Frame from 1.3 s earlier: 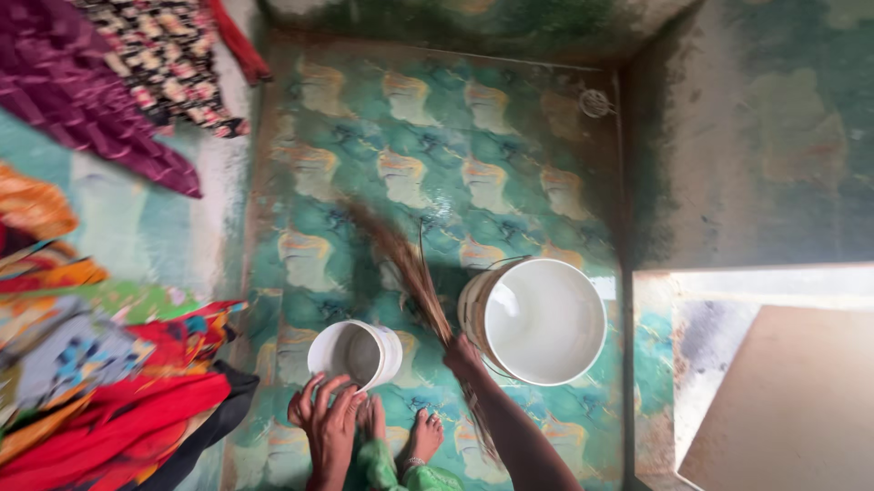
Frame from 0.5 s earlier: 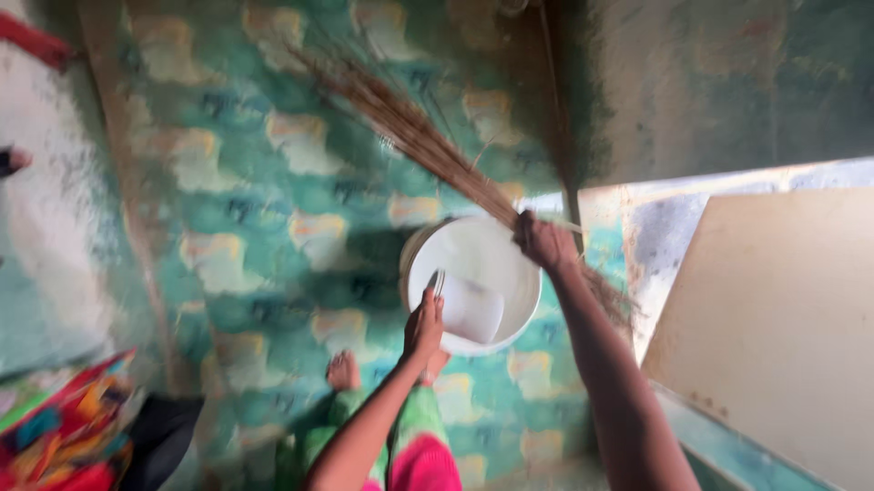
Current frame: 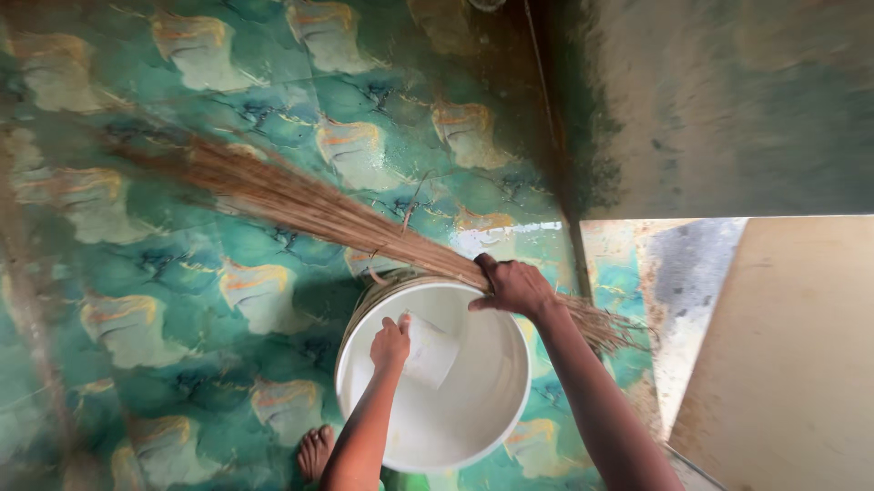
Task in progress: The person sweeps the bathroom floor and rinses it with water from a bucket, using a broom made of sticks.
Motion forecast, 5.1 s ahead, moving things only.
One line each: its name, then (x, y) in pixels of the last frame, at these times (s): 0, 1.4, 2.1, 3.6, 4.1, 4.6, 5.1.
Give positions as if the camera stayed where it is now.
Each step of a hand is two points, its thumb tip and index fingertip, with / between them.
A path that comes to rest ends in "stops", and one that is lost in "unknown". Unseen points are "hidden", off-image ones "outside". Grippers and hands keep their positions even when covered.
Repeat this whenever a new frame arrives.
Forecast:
stick broom: (389, 240) (397, 167) (292, 404) (278, 351) (231, 286) (209, 280) (233, 222)
small white plastic pail: (423, 352) (347, 468) outside outside outside outside outside
left hand: (404, 314)/(393, 324) outside outside outside outside outside outside
right hand: (470, 312)/(482, 262) (481, 288)/(504, 251) (394, 469)/(410, 419) (287, 426)/(281, 415) (256, 354)/(279, 341) (249, 340)/(268, 314) (216, 294)/(234, 301)

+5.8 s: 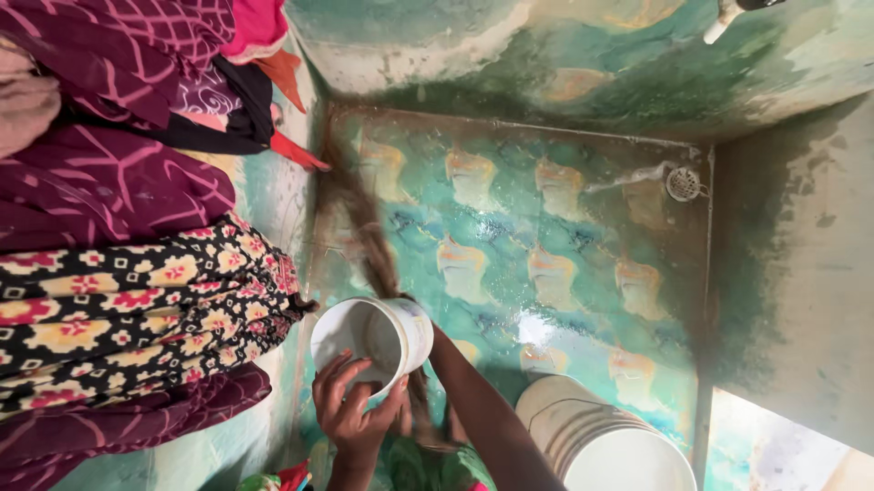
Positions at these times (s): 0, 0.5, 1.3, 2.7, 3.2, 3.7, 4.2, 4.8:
stick broom: (384, 273) (409, 267) (365, 265) (387, 282) (382, 280) (499, 317) (524, 382) (549, 394)
small white plastic pail: (371, 345) (366, 335) (365, 329) (391, 347) (391, 347) (399, 365) (409, 381) (426, 394)
left hand: (396, 371)/(373, 387) (392, 367)/(373, 378) (389, 359)/(368, 369) (409, 375)/(392, 384) (412, 375)/(391, 388) (416, 394)/(396, 407) (424, 412)/(403, 418) (431, 427)/(413, 426)
right hand: (377, 320)/(379, 323) (388, 307)/(389, 309) (375, 342)/(375, 340) (406, 347)/(416, 333) (385, 366)/(391, 349) (477, 347)/(484, 342) (495, 398)/(509, 396) (536, 438)/(552, 432)

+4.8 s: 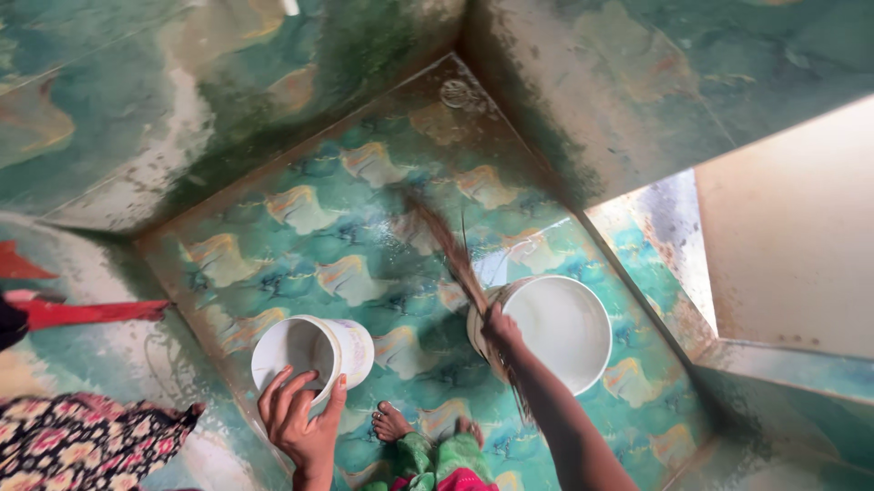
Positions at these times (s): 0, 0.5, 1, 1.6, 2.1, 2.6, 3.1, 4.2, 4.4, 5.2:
stick broom: (471, 286) (574, 293) (572, 304) (607, 348) outside outside (511, 360) (524, 376) (474, 343) (546, 371)
small white plastic pail: (313, 357) (414, 393) (460, 413) (482, 435) (503, 451) (472, 434) (387, 419) (338, 385) (343, 380) (369, 335)
large white bucket: (546, 334) (546, 334) (546, 356) (563, 438) outside stops
left hand: (336, 377)/(319, 389) (430, 420)/(410, 432) (473, 440)/(461, 446) (489, 461)/(478, 464) (513, 476)/(499, 476) (483, 455)/(469, 453) (402, 441)/(387, 444) (354, 400)/(340, 409) (358, 396)/(342, 405) (379, 357)/(367, 356)
right hand: (484, 325)/(493, 311) (574, 401)/(598, 394) (559, 408)/(582, 389) (560, 486)/(594, 467) outside outside (505, 413)/(518, 383) (508, 424)/(525, 398) (485, 391)/(487, 360) (526, 411)/(535, 393)

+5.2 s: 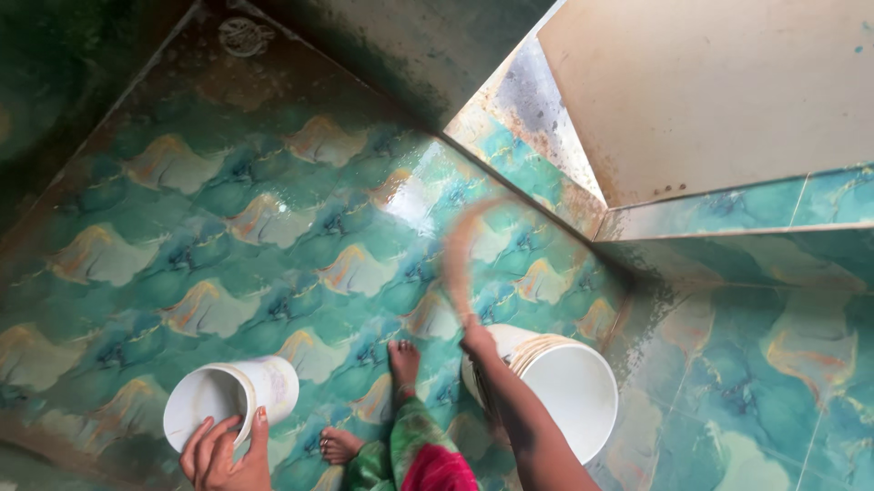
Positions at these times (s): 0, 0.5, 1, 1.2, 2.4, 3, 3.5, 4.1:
stick broom: (463, 300) (520, 325) (576, 333) (612, 330) (564, 257) (511, 280) (501, 308) (510, 312)
small white plastic pail: (232, 402) (307, 339) (357, 314) (370, 316) (384, 307) (358, 314) (346, 316) (286, 364)
left hand: (258, 415)/(241, 424) (330, 356)/(318, 367) (376, 340)/(362, 345) (388, 340)/(373, 345) (401, 337)/(390, 342) (377, 338)/(364, 344) (363, 341)/(350, 348) (317, 377)/(303, 386)
right hand: (461, 347)/(463, 325) (506, 376)/(510, 345) (593, 407)/(597, 367) (612, 364)/(619, 341) (572, 310)/(575, 295) (521, 343)/(524, 316) (471, 321)/(474, 321) (492, 347)/(493, 334)

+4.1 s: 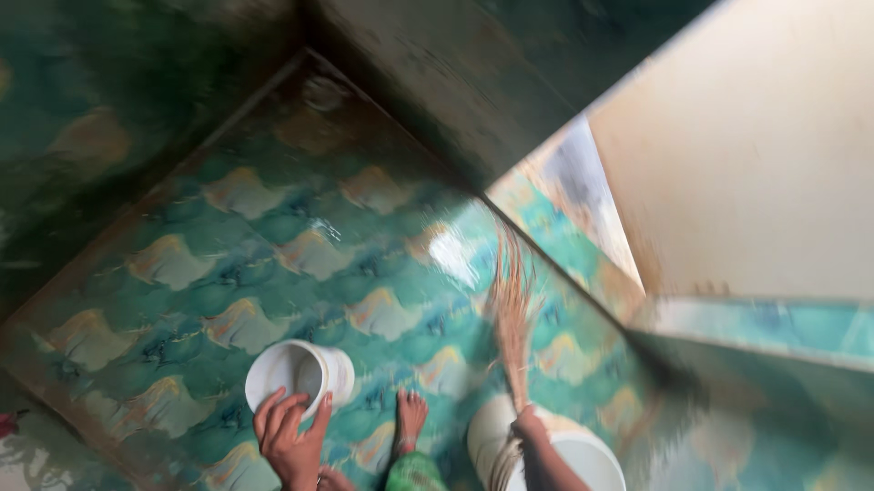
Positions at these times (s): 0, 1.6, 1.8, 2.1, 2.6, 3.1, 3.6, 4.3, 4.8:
stick broom: (516, 368) (319, 285) (293, 239) (328, 366) (310, 296) (295, 247) (193, 367) (242, 305) (154, 222)
small white plastic pail: (299, 378) (141, 452) (132, 458) (122, 454) (129, 444) (95, 462) (70, 457) (52, 452) (33, 465)
left hand: (323, 396)/(309, 401) (176, 452)/(161, 471) (164, 455)/(151, 473) (156, 452)/(143, 472) (163, 442)/(150, 463) (133, 454)/(118, 473) (112, 446)/(97, 468) (89, 445)/(75, 468) (68, 456)/(54, 478)
right hand: (494, 400)/(497, 387) (339, 318)/(342, 302) (329, 285)/(329, 258) (383, 366)/(386, 350) (345, 322)/(350, 306) (330, 271)/(340, 271) (252, 363)/(243, 348) (267, 322)/(259, 308) (192, 233)/(179, 218)

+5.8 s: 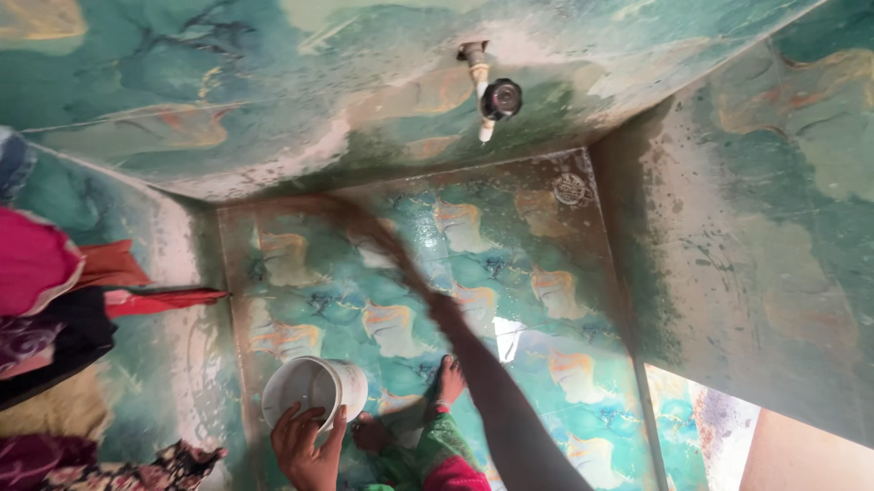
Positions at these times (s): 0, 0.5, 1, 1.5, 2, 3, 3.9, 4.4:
stick broom: (412, 276) (493, 318) (555, 318) (542, 334) (570, 367) (546, 304) (528, 351) (463, 447)
small white plastic pail: (314, 393) (389, 358) (426, 339) (469, 313) (525, 296) (516, 250) (533, 274) (544, 284)
left hand: (337, 410)/(325, 419) (408, 381)/(395, 388) (441, 364)/(427, 367) (479, 340)/(467, 340) (527, 322)/(512, 321) (503, 279)/(498, 269) (515, 297)/(515, 286) (528, 305)/(527, 295)
right hand: (417, 309)/(423, 290) (495, 357)/(497, 347) (556, 357)/(562, 351) (549, 384)/(552, 375) (575, 423)/(581, 413) (536, 346)/(539, 344) (512, 382)/(517, 379) (437, 462)/(435, 463)

